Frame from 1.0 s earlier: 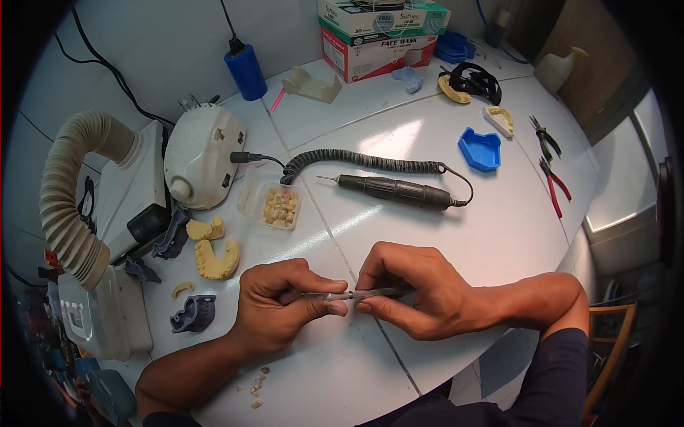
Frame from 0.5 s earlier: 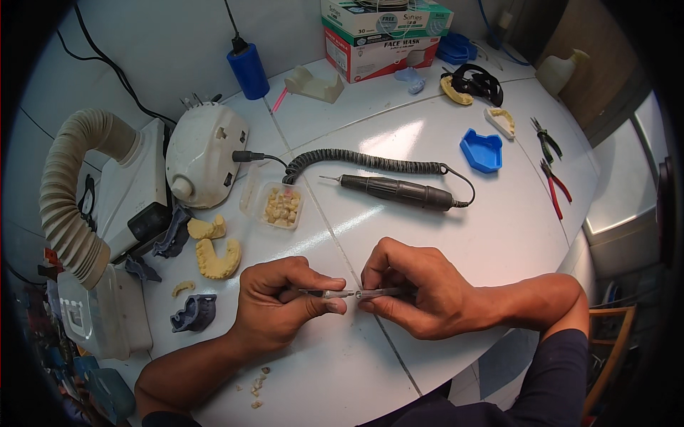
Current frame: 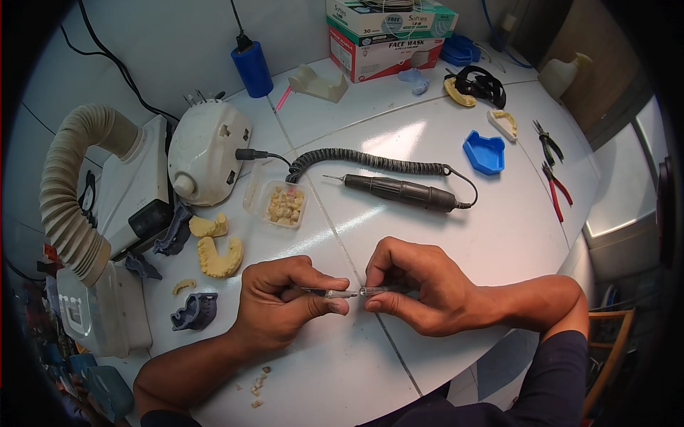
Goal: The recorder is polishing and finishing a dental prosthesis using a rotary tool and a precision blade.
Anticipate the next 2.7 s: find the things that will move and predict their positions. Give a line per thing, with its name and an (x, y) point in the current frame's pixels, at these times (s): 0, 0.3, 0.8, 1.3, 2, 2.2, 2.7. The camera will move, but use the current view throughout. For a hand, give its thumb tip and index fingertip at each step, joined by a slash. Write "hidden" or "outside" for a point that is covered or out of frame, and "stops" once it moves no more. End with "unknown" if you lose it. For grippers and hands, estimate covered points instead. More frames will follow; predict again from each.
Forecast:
right hand: (366, 309)/(377, 287) (365, 315)/(372, 292) (366, 309)/(367, 291) (370, 307)/(374, 280) (375, 299)/(367, 282) (372, 294)/(365, 284) (372, 290)/(366, 277)

